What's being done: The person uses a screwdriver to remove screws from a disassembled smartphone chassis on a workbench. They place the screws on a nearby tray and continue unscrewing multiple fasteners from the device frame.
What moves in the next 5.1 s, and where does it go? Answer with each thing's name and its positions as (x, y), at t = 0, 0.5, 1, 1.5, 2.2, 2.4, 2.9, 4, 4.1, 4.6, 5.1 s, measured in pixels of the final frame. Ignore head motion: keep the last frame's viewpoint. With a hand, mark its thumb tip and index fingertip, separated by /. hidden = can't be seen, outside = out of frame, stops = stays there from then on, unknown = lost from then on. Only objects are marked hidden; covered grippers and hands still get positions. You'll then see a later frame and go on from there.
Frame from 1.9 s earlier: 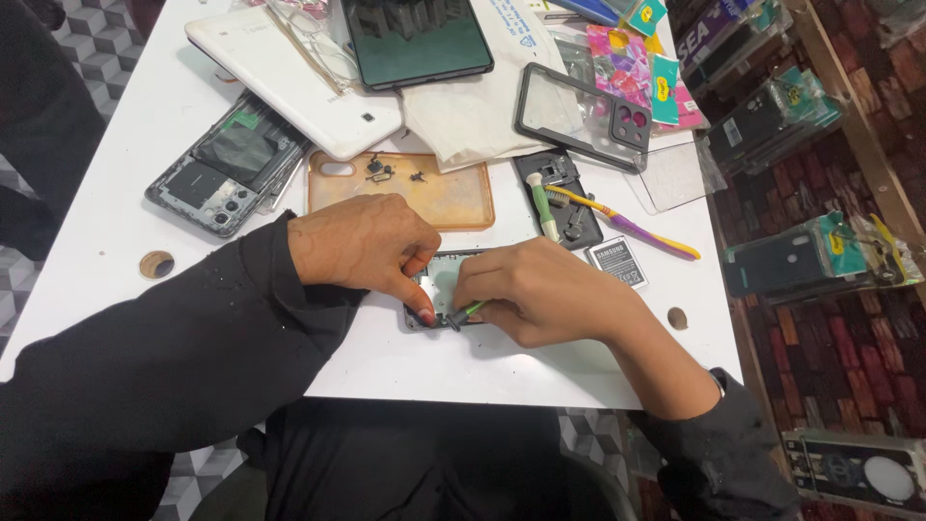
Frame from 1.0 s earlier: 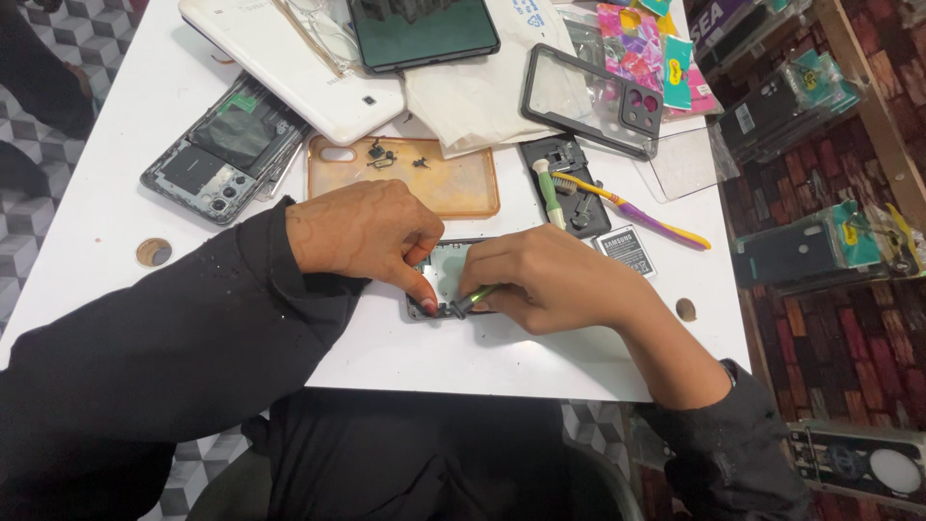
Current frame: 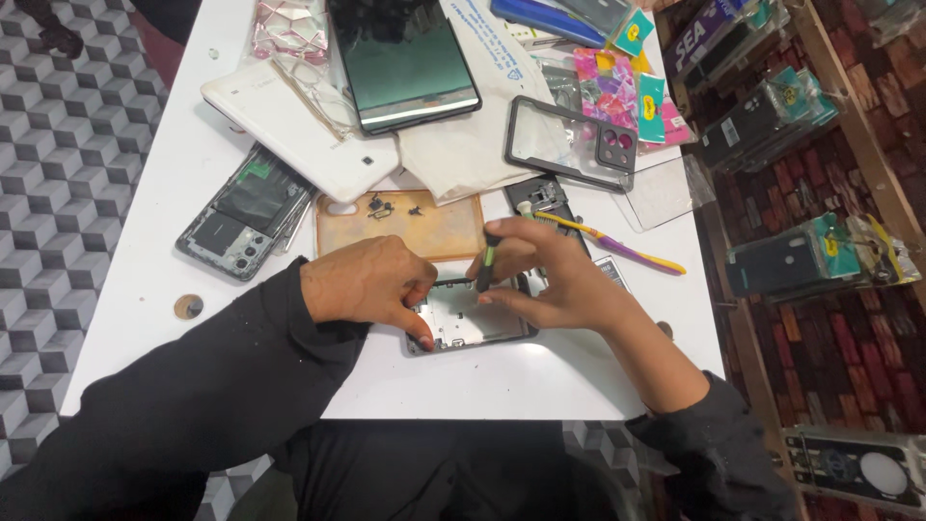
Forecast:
green screwdriver with black cap: (488, 262) (480, 268) (474, 269) (473, 312) (479, 315) (487, 327) stops
left hand: (428, 345)/(398, 303) (427, 348)/(397, 304) (426, 346)/(395, 303) (421, 347)/(395, 303) (416, 349)/(394, 298) (424, 341)/(399, 298) (417, 187)/(408, 185) (367, 214)/(390, 211) (370, 216)/(392, 213) (379, 224)/(407, 228) (403, 227)/(415, 208)
right hand: (488, 300)/(489, 224) (474, 317)/(487, 222) (471, 320)/(477, 227) (474, 331)/(475, 284) (476, 360)/(496, 306) (463, 359)/(496, 313) (468, 330)/(503, 306) (481, 326)/(510, 303) (482, 326)/(508, 304) (486, 326)/(508, 308) (482, 330)/(501, 313)

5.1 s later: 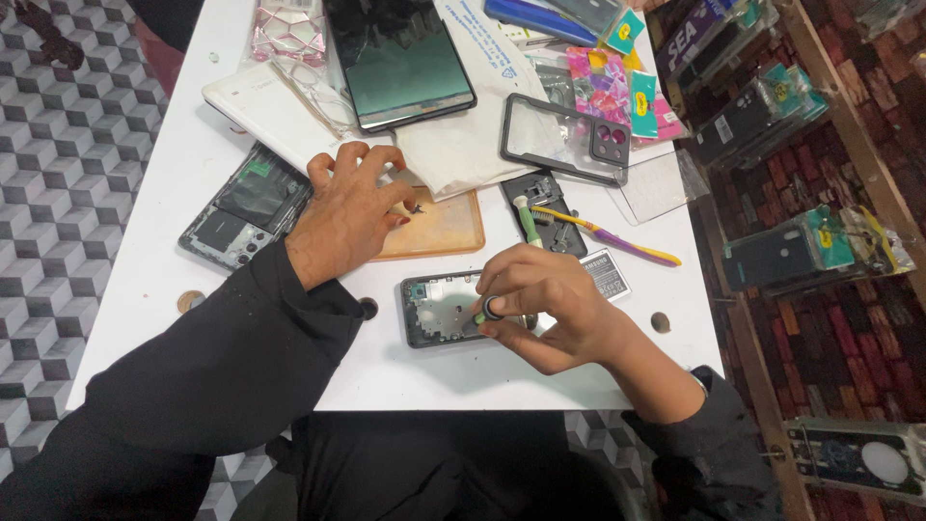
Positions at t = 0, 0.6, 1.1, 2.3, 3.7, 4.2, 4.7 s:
green screwdriver with black cap: (482, 316) (479, 318) (478, 319) (484, 315) (477, 333) (476, 327) (476, 316)
left hand: (402, 226)/(413, 208) (402, 218)/(406, 207) (404, 220)/(401, 208) (398, 213)/(411, 204) (429, 314)/(451, 319) stops
right hand: (482, 324)/(500, 305) (482, 325)/(497, 307) (477, 329)/(496, 310) (486, 333)/(503, 309) (475, 352)/(494, 325) (471, 350)/(486, 320) (465, 322)/(487, 295)

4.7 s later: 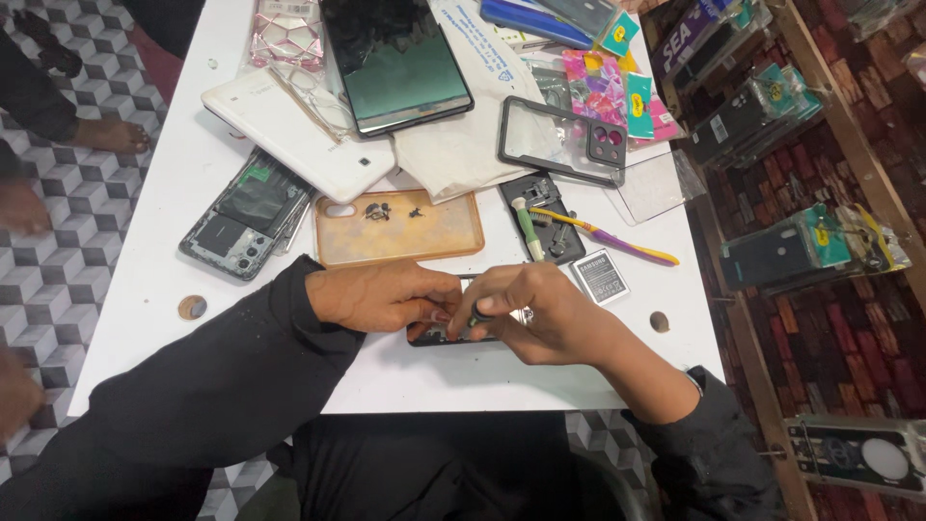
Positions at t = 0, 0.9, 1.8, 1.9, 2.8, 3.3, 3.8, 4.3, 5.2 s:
disassembled smartphone chassis: (466, 310) (468, 310) (468, 310) (468, 310) (471, 303) (476, 295) (481, 294) stops
green screwdriver with black cap: (476, 317) (482, 274) (516, 243) (515, 234) (474, 263) (488, 258) (500, 255) (499, 261) (489, 265)
left hand: (435, 314)/(448, 321) (443, 265)/(447, 274) (411, 263)/(474, 242) (423, 254)/(466, 230) (446, 319)/(420, 283) (447, 285)/(443, 256) (445, 276)/(456, 250) stops
right hand: (465, 324)/(487, 296) (467, 283)/(478, 253) (498, 231)/(497, 226) (496, 233)/(493, 226) (488, 269)/(466, 258) (469, 263)/(466, 248) (476, 261)/(470, 253) (490, 259)/(472, 249) (499, 266)/(473, 249)

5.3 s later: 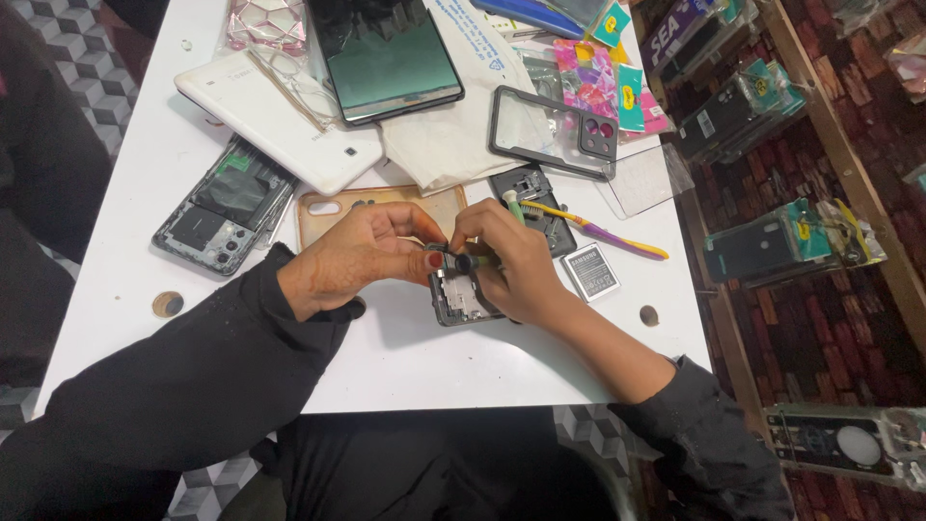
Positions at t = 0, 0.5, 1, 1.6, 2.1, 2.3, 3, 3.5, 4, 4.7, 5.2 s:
disassembled smartphone chassis: (476, 287) (469, 283) (468, 282) (466, 278) (466, 277) (466, 277) (459, 261) (456, 209) (468, 199) (446, 296) (446, 296)
green screwdriver with black cap: (477, 262) (482, 258) (483, 258) (483, 255) (488, 245) (484, 248) (500, 218) (534, 195) (545, 206) (490, 244) (483, 257)
left hand: (433, 264)/(442, 243) (432, 261)/(438, 242) (430, 263)/(437, 244) (431, 255)/(436, 237) (428, 251)/(434, 233) (430, 256)/(434, 236) (416, 236)/(421, 216) (405, 185)/(408, 158) (406, 173)/(399, 148) (392, 218)/(394, 217) (397, 212)/(403, 197)
right hand: (487, 261)/(461, 241) (487, 257)/(461, 236) (482, 256)/(461, 237) (482, 260)/(457, 249) (465, 251)/(458, 242) (463, 253)/(454, 246) (469, 232)/(474, 197) (490, 200)/(497, 190) (507, 196)/(519, 185) (476, 253)/(490, 248) (459, 253)/(482, 250)

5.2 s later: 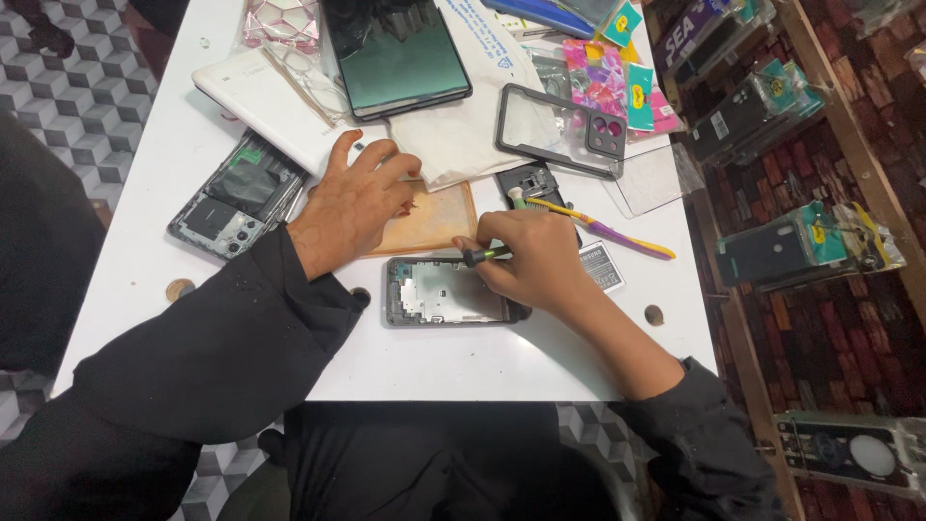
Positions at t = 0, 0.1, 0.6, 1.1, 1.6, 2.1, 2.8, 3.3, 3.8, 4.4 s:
disassembled smartphone chassis: (449, 291) (449, 291) (449, 291) (449, 291) (459, 291) (455, 287) (451, 287) (443, 295) (458, 318) (464, 294)
green screwdriver with black cap: (489, 255) (487, 256) (484, 262) (525, 241) (537, 229) (522, 234) (463, 275) (453, 312) (447, 306) (459, 240)
left hand: (405, 209)/(411, 194) (405, 209)/(414, 193) (443, 240)/(442, 234) (456, 273)/(491, 227) (439, 323)/(445, 251) (440, 316)/(410, 246) (424, 263)/(397, 232) (412, 260)/(416, 255) (415, 287)/(408, 278) (423, 261)/(423, 253)
right hand: (465, 250)/(488, 248) (456, 245)/(483, 248) (472, 239)/(465, 231) (525, 218)/(505, 202) (533, 206)/(515, 193) (519, 218)/(501, 201) (475, 265)/(453, 248) (460, 304)/(442, 299) (450, 318)/(432, 307) (472, 255)/(454, 237)

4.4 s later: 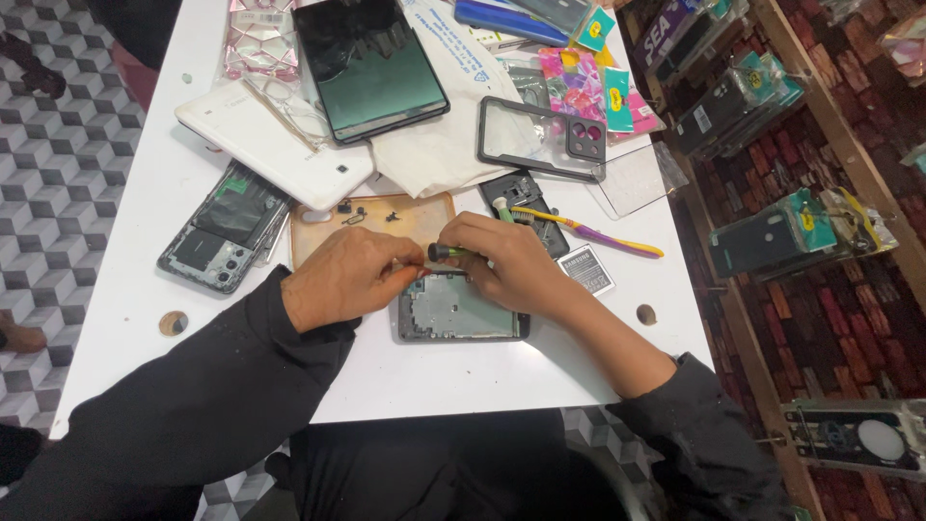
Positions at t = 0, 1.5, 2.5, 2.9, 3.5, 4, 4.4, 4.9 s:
disassembled smartphone chassis: (459, 305) (467, 281) (470, 282) (468, 281) (468, 284) (468, 277) (455, 241) (455, 209)
green screwdriver with black cap: (450, 252) (488, 267) (494, 271) (491, 268) (494, 258) (495, 236) (493, 256) (508, 211)
left hand: (416, 275)/(416, 267) (424, 264)/(434, 234) (424, 270)/(435, 232) (424, 274)/(437, 232) (425, 280)/(439, 236) (422, 261)/(434, 230) (396, 207)/(416, 210) (386, 183)/(401, 192)
right hand: (464, 265)/(445, 249) (456, 258)/(474, 246) (467, 256)/(484, 244) (455, 254)/(479, 242) (452, 256)/(476, 235) (466, 230)/(467, 219) (464, 287)/(470, 249) (472, 198)/(482, 175)

